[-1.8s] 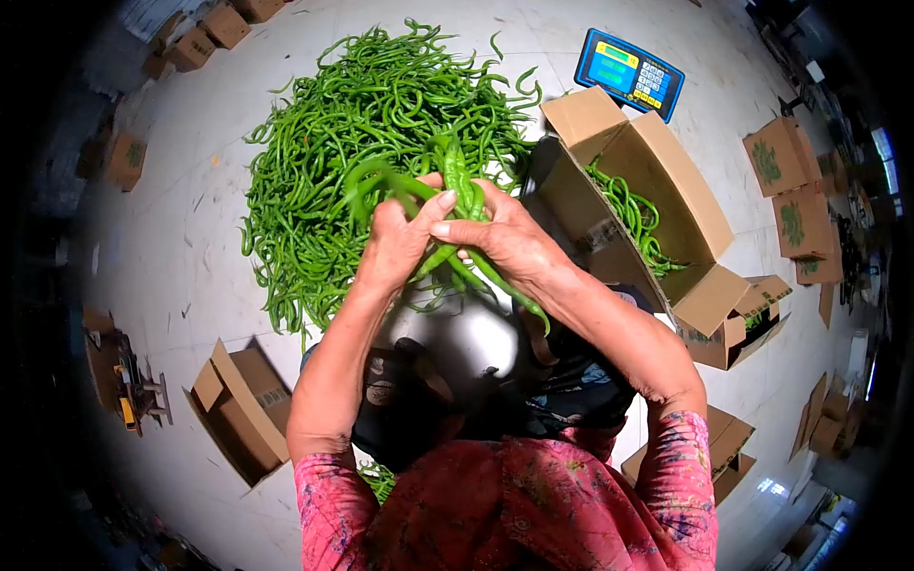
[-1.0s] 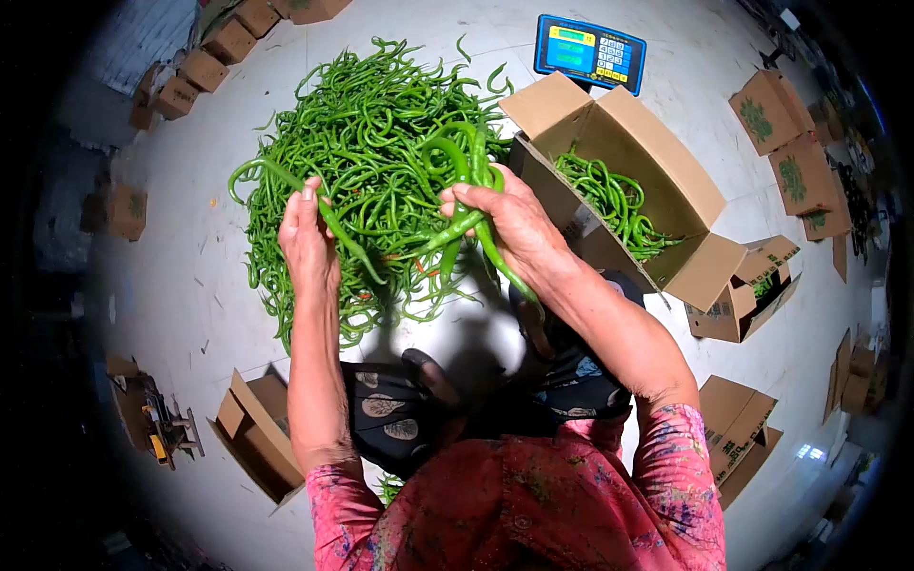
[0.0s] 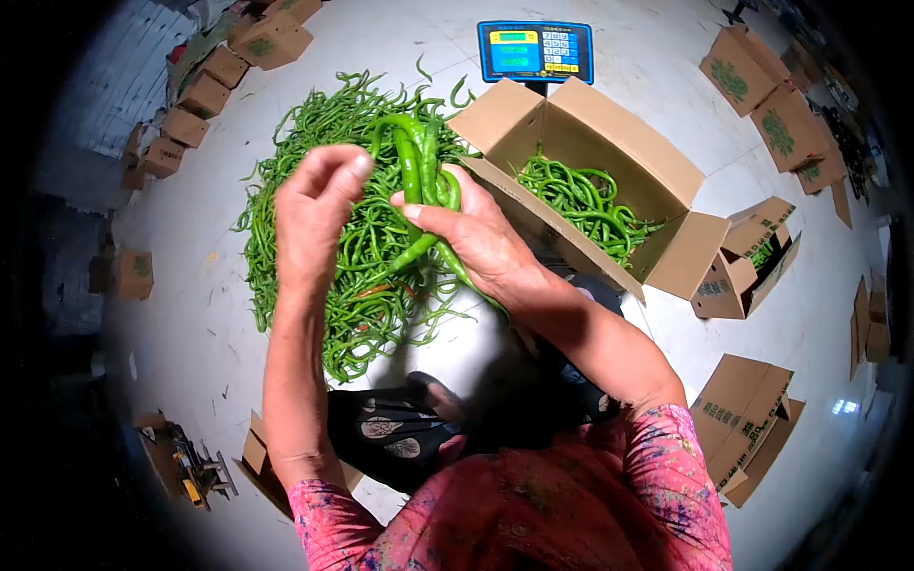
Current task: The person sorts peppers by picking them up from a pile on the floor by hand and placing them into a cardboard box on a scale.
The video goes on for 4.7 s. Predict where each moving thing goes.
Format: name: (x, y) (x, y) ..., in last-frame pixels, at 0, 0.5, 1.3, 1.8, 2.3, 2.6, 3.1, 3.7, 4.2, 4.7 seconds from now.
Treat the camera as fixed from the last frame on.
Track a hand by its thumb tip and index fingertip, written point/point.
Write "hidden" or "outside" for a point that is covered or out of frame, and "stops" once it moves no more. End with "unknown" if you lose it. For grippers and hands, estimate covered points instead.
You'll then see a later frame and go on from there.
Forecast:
bunch of green peppers: (424, 193) (464, 180) (461, 205) (445, 197) (427, 233) (449, 224) (500, 168) (471, 177) (458, 176) (459, 168)
curled green pepper: hidden (373, 198) (544, 82) hidden hidden hidden hidden hidden hidden hidden
curved green pepper: hidden hidden hidden hidden (364, 174) (410, 88) hidden hidden hidden hidden
left hand: (367, 164)/(365, 161) (370, 210)/(371, 205) (484, 65)/(468, 31) (435, 230)/(423, 212) (375, 199)/(377, 192) (422, 114)/(418, 108) (384, 155)/(385, 138) (476, 341)/(470, 338) (477, 313)/(473, 309) (442, 293)/(434, 287)
right hand: (410, 209)/(411, 177) (444, 177)/(451, 159) (435, 195)/(439, 165) (438, 176)/(444, 161) (415, 221)/(412, 207) (430, 201)/(421, 186) (494, 150)/(502, 129) (487, 165)/(462, 160) (467, 181)/(453, 169) (459, 180)/(461, 171)

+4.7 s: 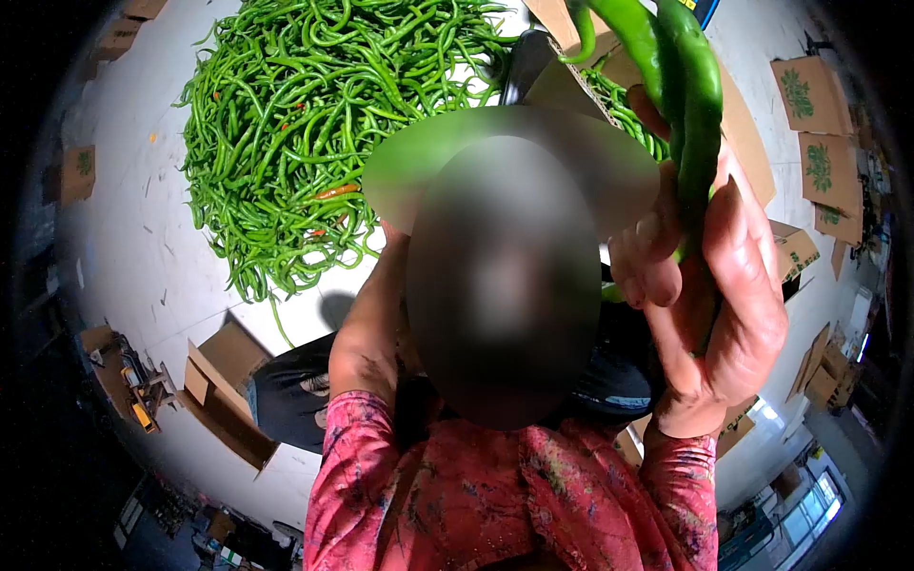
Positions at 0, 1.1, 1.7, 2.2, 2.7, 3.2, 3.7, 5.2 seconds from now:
bunch of green peppers: (688, 121) (722, 168) (594, 153) (325, 342) (566, 210) (626, 148) (721, 141) (640, 169)
handful of green peppers: hidden (267, 220) (100, 382) (107, 339) (113, 239) (434, 303) (346, 282) hidden
orange-red peppers: (340, 191) (396, 313) (307, 456) (314, 474) (476, 414) (553, 423) (647, 316) (635, 273)
long twisted green pepper: hidden (343, 105) hidden hidden hidden (450, 181) (612, 165) (574, 311)
left hand: (428, 203)/(418, 193) (298, 293)/(337, 179) (86, 409)/(76, 273) (76, 369)/(90, 187) (155, 294)/(163, 159) (417, 342)/(423, 262) (359, 322)/(397, 233) unknown
right hand: (742, 199)/(642, 104) (728, 154)/(692, 134) (554, 162)/(543, 111) (327, 436)/(311, 358) (496, 230)/(494, 188) (554, 232)/(527, 164) (701, 124)/(674, 78) (578, 244)/(587, 175)

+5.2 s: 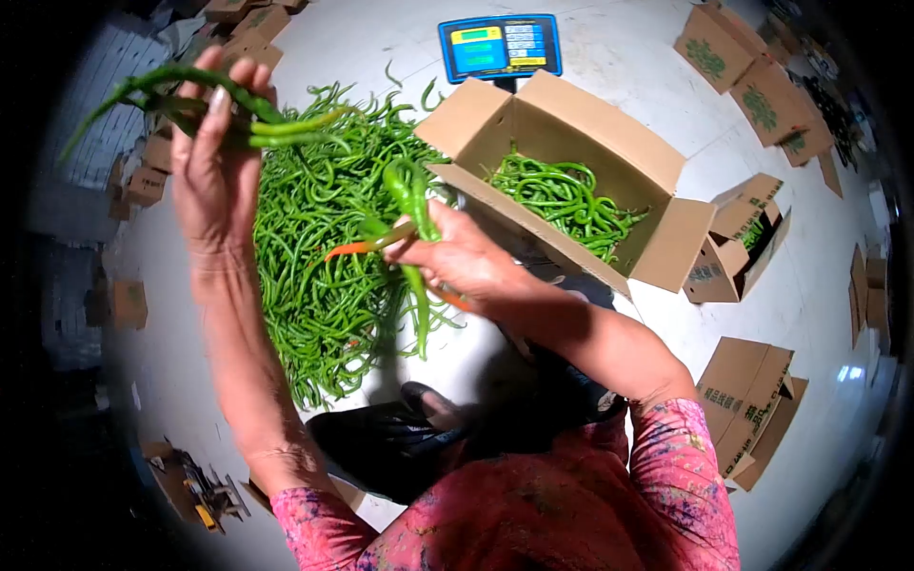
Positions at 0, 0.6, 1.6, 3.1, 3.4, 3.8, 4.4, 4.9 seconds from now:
bunch of green peppers: (411, 214) (450, 201) (431, 226) (413, 234) (411, 229) (383, 235) (433, 207) (418, 221)
orange-red peppers: (400, 250) (434, 257) (432, 258) (422, 271) (423, 270) (417, 285) (424, 255) (407, 277)
long twisted green pepper: (414, 285) (428, 260) (407, 267) (390, 285) (392, 287) (382, 312) (296, 198) outside
left hand: (220, 97)/(225, 60) (395, 285)/(400, 258) (502, 480)/(491, 477) (485, 479)/(499, 456) (473, 482)/(488, 459) (357, 345)/(353, 325) (309, 282)/(320, 271) (330, 157)/(339, 128)
right hand: (388, 252)/(395, 228) (415, 222)/(421, 206) (401, 219)/(403, 212) (377, 238)/(384, 232) (384, 246)/(386, 232) (363, 268)/(363, 249) (406, 212)/(403, 202) (390, 242)/(391, 223)

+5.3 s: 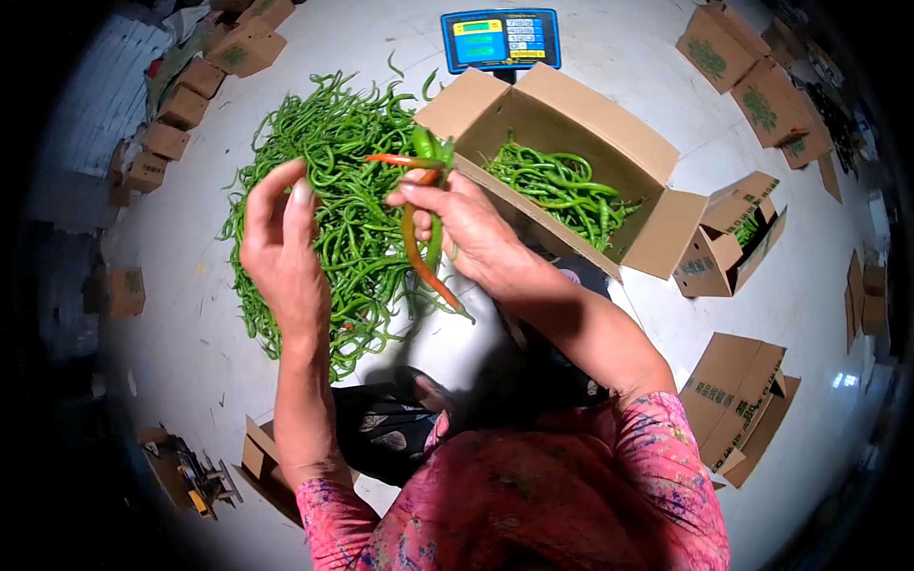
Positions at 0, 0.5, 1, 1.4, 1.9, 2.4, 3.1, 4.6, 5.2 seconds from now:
bunch of green peppers: (431, 186) (431, 196) (414, 210) (452, 172) (453, 148) (421, 136) hidden hidden hidden
orange-red peppers: (410, 236) (368, 215) (332, 57) (527, 190) stops
long wrinkled green pepper: hidden hidden hidden hidden (451, 167) (387, 162) (548, 66) hidden hidden
left hand: (304, 185)/(306, 164) (360, 233)/(363, 224) (362, 69)/(356, 54) (396, 128)/(396, 119) (429, 241)/(428, 226) (357, 210)/(371, 197) (495, 88)/(500, 57) (540, 247)/(564, 218) (540, 253)/(560, 212)
right hand: (407, 186)/(406, 176) (406, 182)/(405, 185) (387, 221)/(392, 210) (424, 170)/(426, 165) (415, 162)/(429, 147) (416, 176)/(409, 184) (438, 242)/(436, 243) (425, 270)/(423, 226) (337, 344)/(338, 323)

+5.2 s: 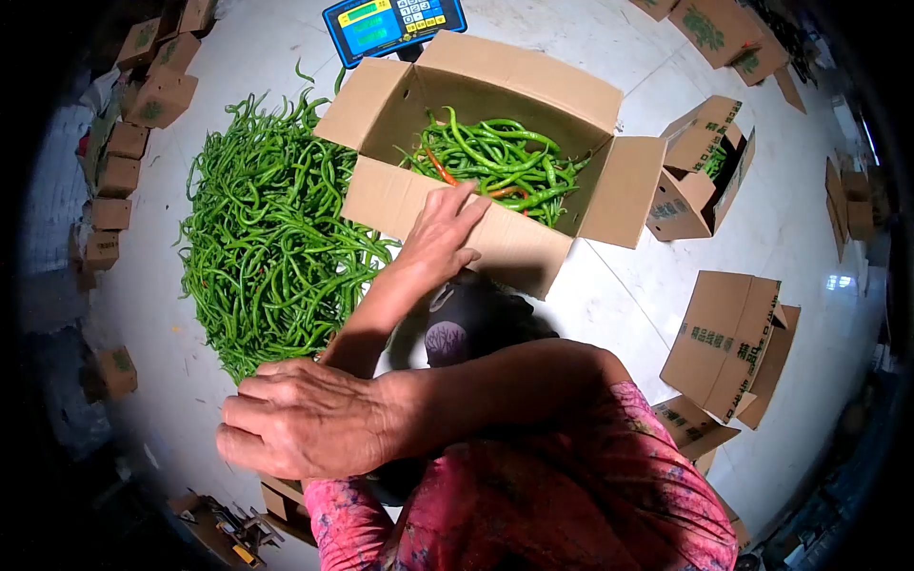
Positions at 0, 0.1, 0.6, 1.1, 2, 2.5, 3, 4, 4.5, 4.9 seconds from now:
open cardboard box: (488, 154) (487, 153) (479, 189) (483, 174) stops
orange-red peppers: (446, 174) (446, 174) (429, 214) (446, 193) stops
bunch of long green peppers: hidden hidden hidden hidden hidden hidden hidden (257, 205) (221, 242) (203, 280)
left hand: (477, 251)/(488, 200) (470, 224)/(490, 189) (468, 270)/(474, 253) (500, 255)/(507, 251) (310, 334)/(304, 318) (262, 301)/(253, 287) (255, 261)/(244, 236) (276, 223)/(277, 218) (208, 257)/(195, 241) (189, 300)/(183, 287)
right hand: (260, 449)/(251, 433) (260, 441)/(250, 425) (268, 458)/(256, 431) (259, 432)/(261, 408) (299, 308)/(286, 304) (317, 413)/(290, 400) (319, 375)/(296, 365) (312, 377)/(287, 360) (316, 388)/(292, 374) (292, 401)/(281, 382)

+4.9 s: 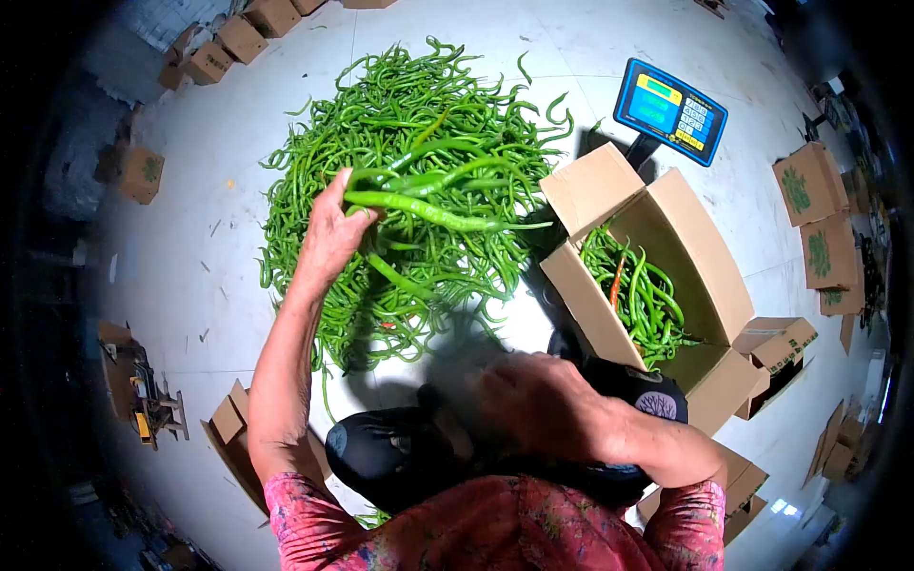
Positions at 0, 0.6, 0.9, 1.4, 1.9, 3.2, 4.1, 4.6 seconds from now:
bunch of long green peppers: (414, 200) (513, 287) (579, 243) (452, 304) (460, 337) (593, 303) (556, 389) (593, 299)
left hand: (379, 207)/(376, 184) (495, 336)/(476, 284) (477, 356)/(467, 296) (389, 291)/(387, 261) (401, 296)/(411, 269) (330, 262)/(338, 259) (683, 295)/(718, 266) (572, 269)/(555, 273)
right hand: (495, 416)/(486, 389) (503, 297)/(486, 280) (574, 205)/(565, 203) (437, 358)/(428, 314) (440, 356)/(425, 299) (573, 293)/(573, 258) (569, 307)/(566, 254) (558, 307)/(566, 263)

